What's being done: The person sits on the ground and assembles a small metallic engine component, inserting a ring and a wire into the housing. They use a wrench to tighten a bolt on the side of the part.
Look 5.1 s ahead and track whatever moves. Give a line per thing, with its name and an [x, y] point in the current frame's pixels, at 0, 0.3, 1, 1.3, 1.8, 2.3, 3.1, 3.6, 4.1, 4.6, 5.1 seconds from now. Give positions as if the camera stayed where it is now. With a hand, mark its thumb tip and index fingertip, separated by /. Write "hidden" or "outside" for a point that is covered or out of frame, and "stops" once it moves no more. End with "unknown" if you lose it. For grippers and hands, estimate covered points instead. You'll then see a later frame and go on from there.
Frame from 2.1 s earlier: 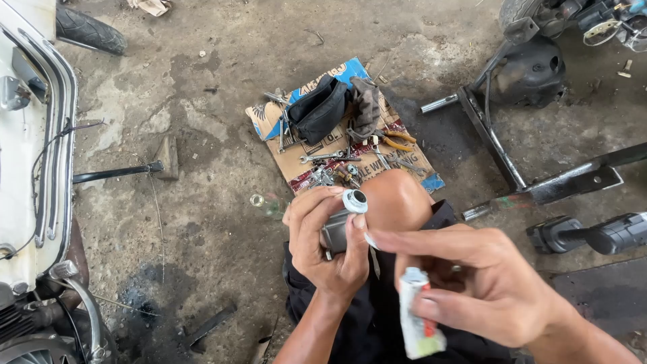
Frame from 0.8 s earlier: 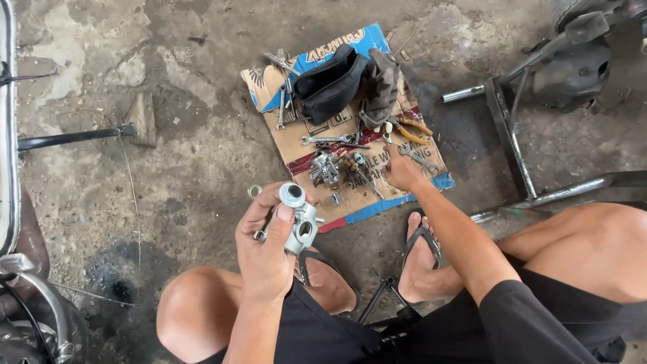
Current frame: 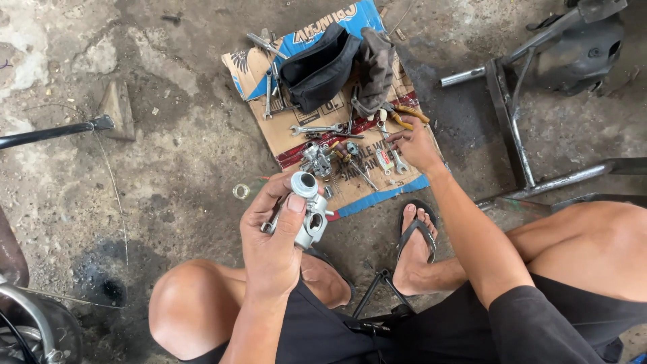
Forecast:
silver carburetor float bowl: [308, 220] [310, 217] [302, 224] [295, 219] [292, 208] [294, 204] [361, 243] [383, 266] [394, 271] [429, 316] [427, 318]
round silver threaded plug: [304, 183] [306, 180] [294, 186] [285, 183] [283, 174] [286, 167] [372, 197] [402, 236] [419, 249] [454, 295] [445, 289]
dirty brown rag: [374, 73] [374, 73] [374, 73] [376, 64] [376, 66] [374, 64] [396, 88] stops
left hand: [298, 198]/[307, 186] [302, 192]/[309, 184] [289, 200]/[298, 189] [282, 197]/[290, 187] [278, 187]/[288, 176] [281, 181]/[292, 171] [360, 212]/[376, 199] [395, 243]/[397, 226] [401, 248]/[401, 233] [441, 297]/[440, 284] [429, 288]/[444, 288]
right hand: [400, 143]/[400, 120] [378, 159]/[375, 133] [378, 128]/[382, 115] [362, 110]/[364, 91] [374, 110]/[372, 109] [366, 112]/[374, 107] [462, 190]/[442, 140] [413, 262]/[433, 176] [431, 273]/[455, 194] [463, 308]/[488, 239] [461, 310]/[465, 220]

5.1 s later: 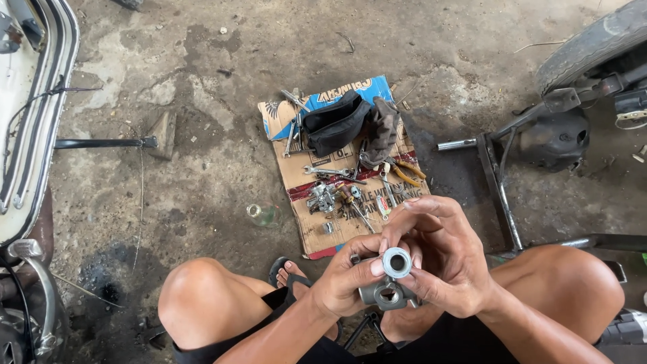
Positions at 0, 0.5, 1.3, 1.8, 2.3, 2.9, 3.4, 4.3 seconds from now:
round silver threaded plug: [396, 263] [396, 265] [398, 290] [398, 299] [398, 299] [399, 298] [399, 298] [402, 273]
left hand: [385, 263]/[400, 272] [385, 266]/[395, 272] [387, 287]/[401, 289] [384, 296]/[389, 290] [385, 296]/[393, 293] [386, 294]/[392, 292] [385, 293]/[392, 292] [391, 273]/[386, 274]
right hand: [404, 275]/[409, 207] [404, 276]/[417, 205] [407, 300]/[425, 234] [410, 309]/[426, 246] [409, 307]/[426, 247] [408, 305]/[426, 246] [409, 307]/[426, 245] [408, 285]/[423, 218]

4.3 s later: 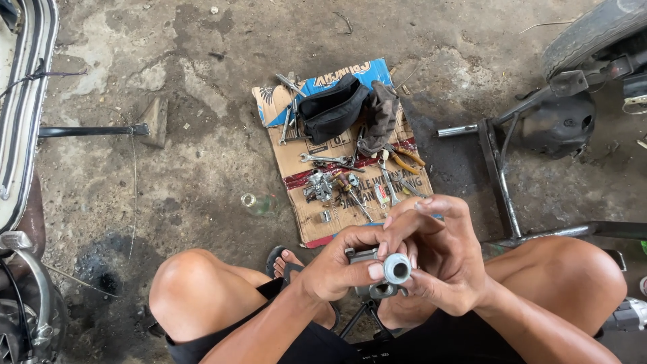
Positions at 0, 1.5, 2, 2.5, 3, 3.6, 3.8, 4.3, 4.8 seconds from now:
silver carburetor float bowl: [374, 277] [376, 273] [368, 228] [345, 220] [338, 234] [337, 238] [337, 236] [346, 226] [357, 221]
round silver threaded plug: [397, 268] [387, 244] [404, 209] [384, 222] [419, 221] [418, 237] [405, 241] [414, 219] [416, 213]
left hand: [386, 268]/[380, 268] [376, 245]/[394, 248] [353, 193]/[385, 196] [314, 196]/[348, 179] [285, 196]/[339, 181] [282, 203]/[337, 185] [285, 211]/[336, 188] [374, 238]/[349, 188] [348, 219]/[359, 188]
right hand: [403, 281]/[420, 210] [396, 262]/[410, 189] [405, 228]/[446, 169] [391, 236]/[403, 206] [431, 240]/[425, 207] [430, 253]/[424, 222] [417, 258]/[413, 230] [428, 234]/[417, 208] [430, 228]/[423, 204]

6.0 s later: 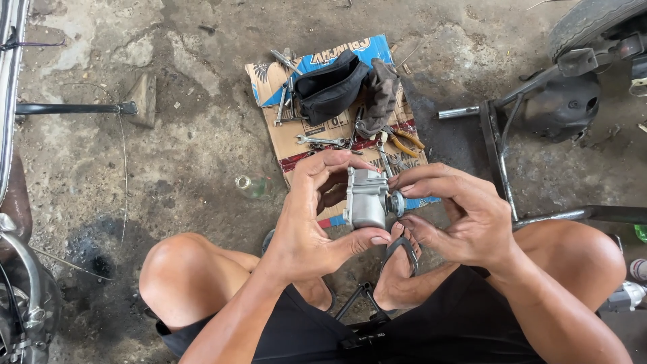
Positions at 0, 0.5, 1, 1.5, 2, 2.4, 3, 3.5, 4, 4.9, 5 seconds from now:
silver carburetor float bowl: [367, 198] [369, 199] [371, 200] [370, 200] [372, 201] [373, 203] [374, 205] [379, 208] [383, 213] stops
round silver threaded plug: [396, 203] [393, 203] [393, 203] [392, 203] [392, 203] [393, 204] [394, 206] [398, 209] [401, 213] [405, 216] [405, 216]
left hand: [383, 239]/[347, 161] [388, 243]/[350, 163] [390, 241]/[352, 163] [389, 240]/[351, 162] [392, 243]/[352, 168] [393, 242]/[357, 171] [393, 244]/[363, 174] [396, 249]/[366, 178] [400, 253]/[372, 182] stops
right hand: [403, 219]/[407, 193] [398, 217]/[403, 192] [395, 217]/[400, 192] [396, 214]/[398, 190] [399, 216]/[400, 190] [404, 212]/[400, 192] [399, 210]/[398, 191] [401, 215]/[401, 198] [411, 217]/[401, 209] [415, 217]/[405, 230] [416, 215]/[405, 232]

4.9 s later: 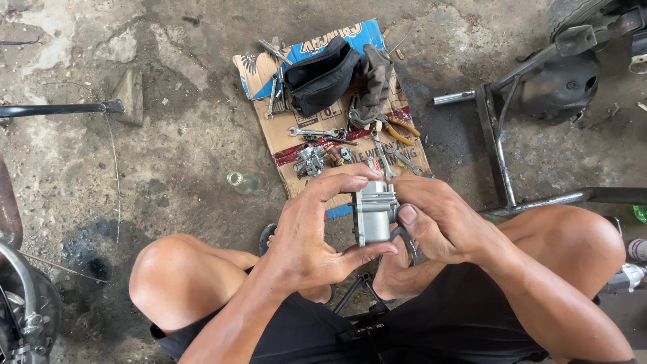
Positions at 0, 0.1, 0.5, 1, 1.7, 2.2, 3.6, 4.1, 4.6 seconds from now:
silver carburetor float bowl: [375, 212] [375, 212] [376, 214] [376, 216] [376, 214] [377, 216] [380, 217] [371, 234] [383, 236]
left hand: [394, 253]/[362, 181] [395, 253]/[362, 181] [396, 254]/[366, 183] [395, 255]/[366, 186] [397, 253]/[366, 186] [397, 256]/[366, 188] [398, 234]/[371, 202] [395, 235]/[348, 197] [393, 252]/[341, 193]
right hand: [406, 212]/[398, 224] [407, 209]/[398, 226] [407, 204]/[403, 217] [407, 206]/[401, 227] [401, 219]/[400, 200] [407, 207]/[407, 223] [399, 203]/[388, 205] [383, 205]/[345, 212] [405, 177]/[380, 184]

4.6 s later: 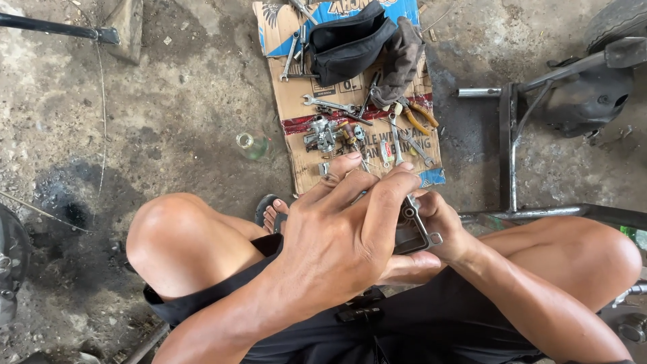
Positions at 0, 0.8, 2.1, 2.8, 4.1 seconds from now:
silver carburetor float bowl: [411, 226] [421, 233] [398, 206] [412, 211] [426, 245]
left hand: [440, 248]/[407, 177] [448, 254]/[425, 190] [418, 249]/[403, 169] [440, 251]/[425, 173] [445, 299]/[369, 178]
right hand: [434, 167]/[402, 171] [420, 199]/[382, 201] [429, 219]/[418, 207] [445, 216]/[423, 214] [433, 227]/[398, 213]

